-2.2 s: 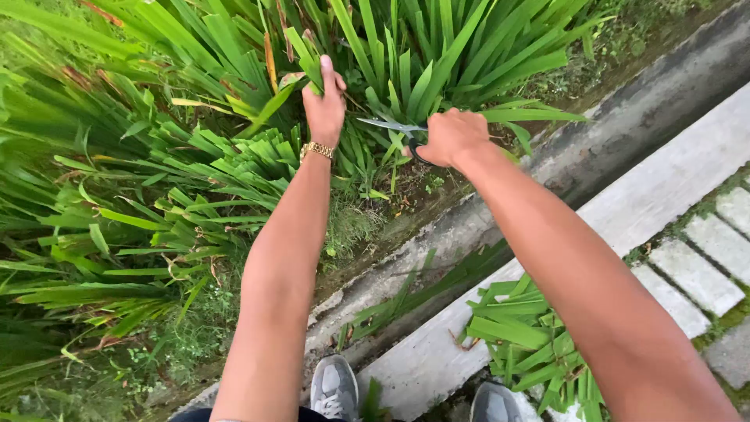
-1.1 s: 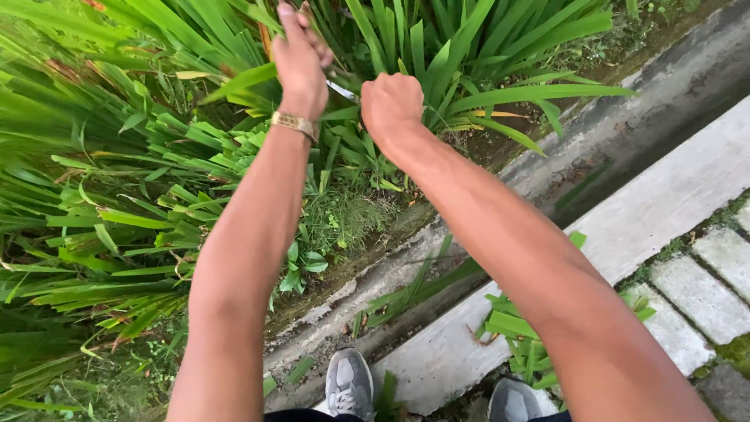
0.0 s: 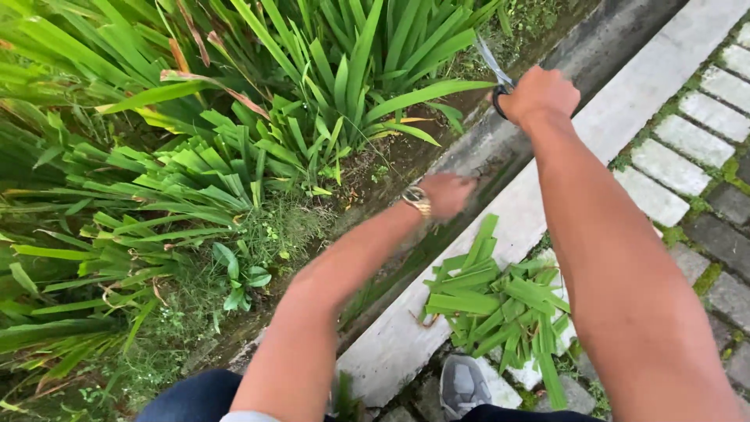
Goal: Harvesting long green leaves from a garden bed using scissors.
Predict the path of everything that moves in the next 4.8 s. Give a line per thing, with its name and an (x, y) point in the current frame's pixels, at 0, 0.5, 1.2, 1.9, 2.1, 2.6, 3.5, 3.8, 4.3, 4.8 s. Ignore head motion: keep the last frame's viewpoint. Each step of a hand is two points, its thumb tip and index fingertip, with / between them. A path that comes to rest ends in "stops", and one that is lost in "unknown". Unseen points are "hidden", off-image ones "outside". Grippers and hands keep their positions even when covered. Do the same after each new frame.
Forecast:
black-handled scissors: (500, 77) (475, 111) (362, 97) (304, 90) (300, 86) (335, 84) (346, 48) (289, 70) (248, 84) (240, 93)
left hand: (462, 197)/(466, 187) (331, 128)/(347, 100) (275, 80)/(269, 70) (286, 62)/(249, 60) (290, 67)/(256, 68) (322, 42)/(289, 54) (247, 72)/(245, 45) (219, 84)/(228, 47) (173, 79)/(177, 91) (174, 94)/(174, 94)
right hand: (485, 100)/(528, 97) (465, 132)/(503, 127) (362, 126)/(395, 122) (300, 122)/(342, 83) (297, 115)/(334, 97) (341, 113)/(363, 105) (349, 75)/(388, 67) (302, 101)/(339, 92) (272, 100)/(283, 73) (266, 91)/(272, 76)

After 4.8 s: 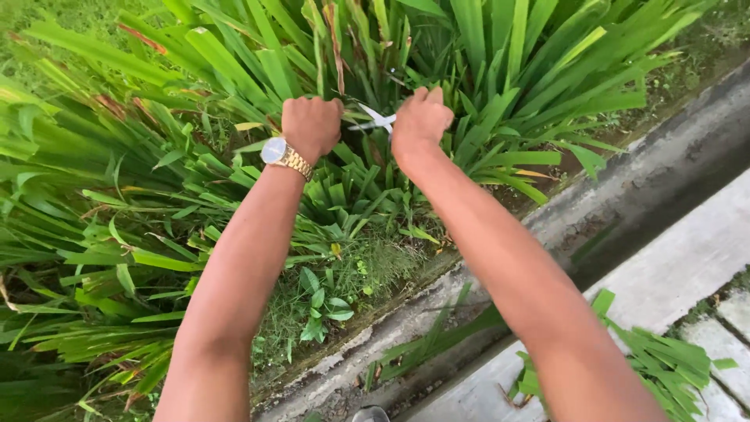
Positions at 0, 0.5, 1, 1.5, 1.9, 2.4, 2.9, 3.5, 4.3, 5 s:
black-handled scissors: (383, 122) (373, 114) (349, 125) (355, 118) (364, 118) (375, 110) (381, 110) (386, 109) (327, 107) (547, 100)
bunch of yellowed and brown leaves: (340, 111) (340, 97) (270, 82) (221, 83) (61, 101) hidden hidden hidden hidden hidden
bunch of green and brown leaves: hidden hidden hidden hidden hidden (292, 98) (339, 77) (332, 68) (314, 72) (536, 142)
left hand: (330, 119)/(329, 119) (326, 114)/(323, 114) (262, 90)/(256, 77) (168, 34)/(178, 53) (73, 119)/(102, 127) (305, 153)/(276, 99) (348, 104)/(321, 66) (334, 86)/(311, 86) (308, 84)/(295, 77) (534, 157)/(514, 164)
right hand: (409, 122)/(416, 108) (395, 126)/(396, 129) (375, 140)/(380, 110) (371, 143)/(388, 105) (376, 145)/(403, 112) (384, 139)/(414, 108) (385, 139)/(417, 104) (385, 137)/(421, 112) (328, 124)/(351, 119) (565, 127)/(576, 106)

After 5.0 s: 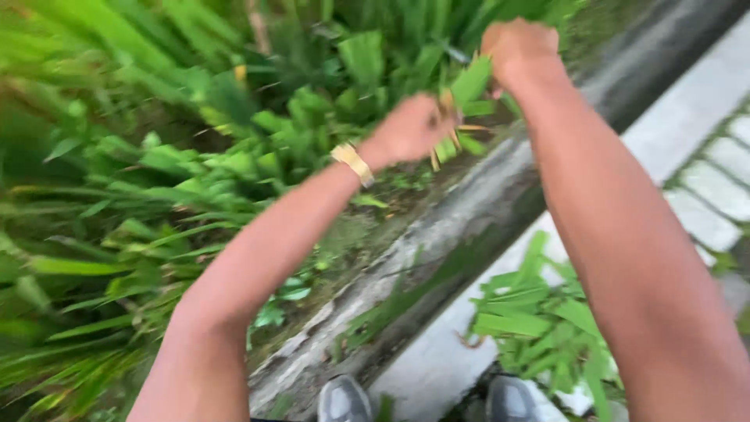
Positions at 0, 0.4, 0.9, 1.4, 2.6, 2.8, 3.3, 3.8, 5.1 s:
black-handled scissors: (466, 60) (600, 65) (556, 57) (486, 90) (662, 36) (647, 25) (626, 11) outside (475, 40)
bunch of green and brown leaves: (459, 103) (620, 264) hidden hidden hidden hidden hidden hidden hidden
left hand: (459, 119)/(442, 129) (653, 250)/(632, 251) (501, 181)/(477, 162) (462, 131)/(442, 109) (601, 93)/(605, 75) (598, 107)/(606, 85) (557, 164)/(573, 140) (513, 111)/(516, 101) (432, 46)/(407, 22)
right hand: (487, 86)/(494, 63) (587, 100)/(645, 64) (537, 90)/(577, 89) (475, 109)/(512, 113) (650, 68)/(692, 51) (640, 61)/(686, 41) (619, 51)/(656, 30) (647, 6)/(683, 2) (483, 76)/(492, 14)

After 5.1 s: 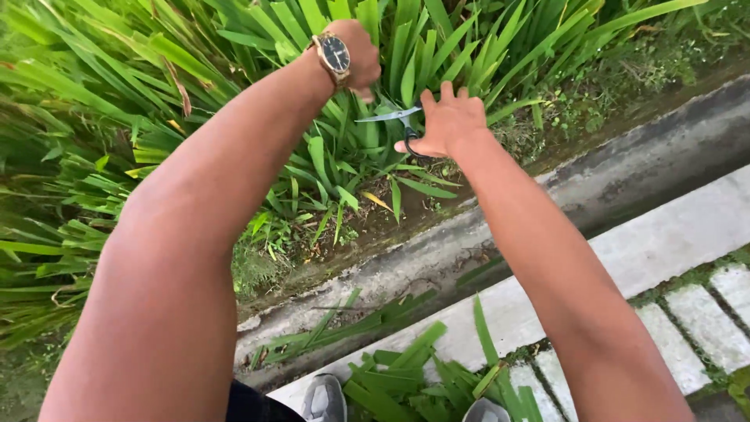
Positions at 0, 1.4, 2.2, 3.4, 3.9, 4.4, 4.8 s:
black-handled scissors: (402, 115) (436, 98) (664, 121) (453, 91) (435, 85) (475, 70) (633, 83)
bunch of green leaves: (369, 29) hidden (690, 333) stops
bunch of green leaves: hidden hidden hidden (359, 11) (417, 17) (491, 25) (612, 203)
right hand: (399, 153)/(428, 93) (439, 130)/(479, 112) (643, 149)/(690, 149) (442, 129)/(487, 81) (426, 116)/(471, 73) (467, 94)/(508, 84) (625, 115)/(677, 105)

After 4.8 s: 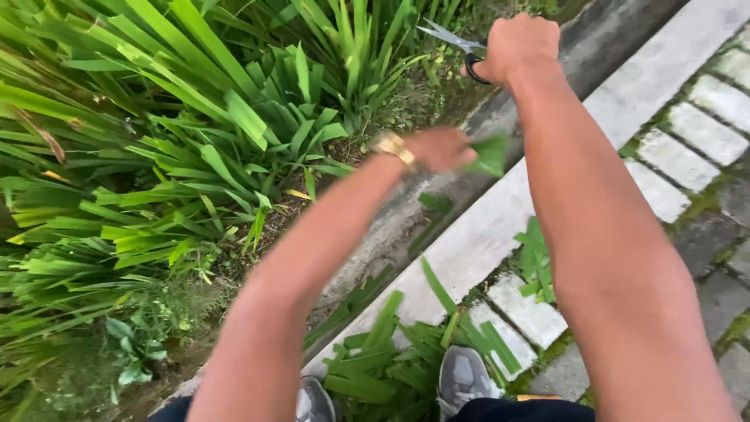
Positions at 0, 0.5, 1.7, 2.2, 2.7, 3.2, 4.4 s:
black-handled scissors: (464, 45) (469, 70) (455, 26) (330, 28) (287, 84) (247, 90) (233, 88)
bunch of green leaves: hidden hidden hidden hidden (144, 44) (153, 60) (189, 77)
left hand: (474, 158)/(457, 159) (380, 127)/(390, 91) (457, 178)/(449, 149) (264, 105)/(288, 57) (211, 81)/(208, 61) (219, 72)/(211, 73) (173, 61)/(172, 68)
right hand: (468, 75)/(505, 54) (464, 96)/(503, 73) (450, 54)/(491, 42) (336, 62)/(373, 46) (303, 119)/(315, 57) (271, 117)/(279, 68) (265, 111)/(270, 71)

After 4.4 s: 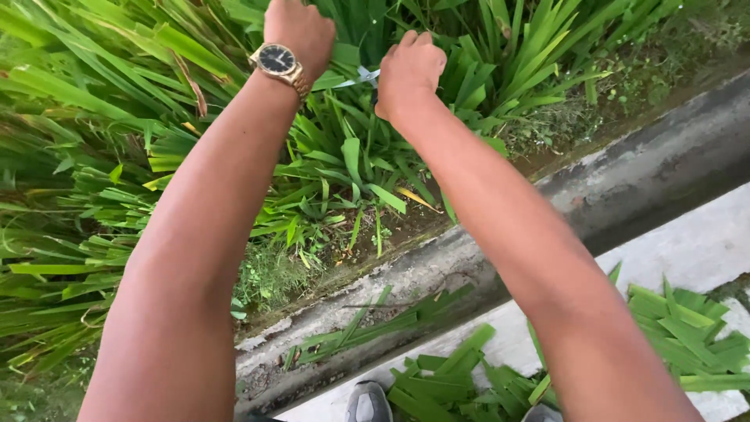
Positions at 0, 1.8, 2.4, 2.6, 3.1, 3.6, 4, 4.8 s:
black-handled scissors: (368, 76) (678, 4) (680, 54) (629, 66) (542, 49) (516, 32) (713, 23) (550, 147)
bunch of green leaves: (332, 59) (603, 189) (683, 324) stops
small bunch of thin green leaves: hidden hidden hidden outside outside outside (688, 150) (659, 334)
left hand: (316, 37)/(313, 43) (653, 189)/(632, 207) (604, 92)/(563, 43) (564, 55)/outside outside outside (687, 140)/(696, 134) (434, 129)/(464, 131)
right hand: (393, 107)/(411, 64) (656, 5)/outside (653, 88)/(727, 81) (603, 96)/(665, 85) (517, 86)/(587, 49) (511, 54)/(539, 51) (683, 51)/outside (545, 170)/(581, 153)

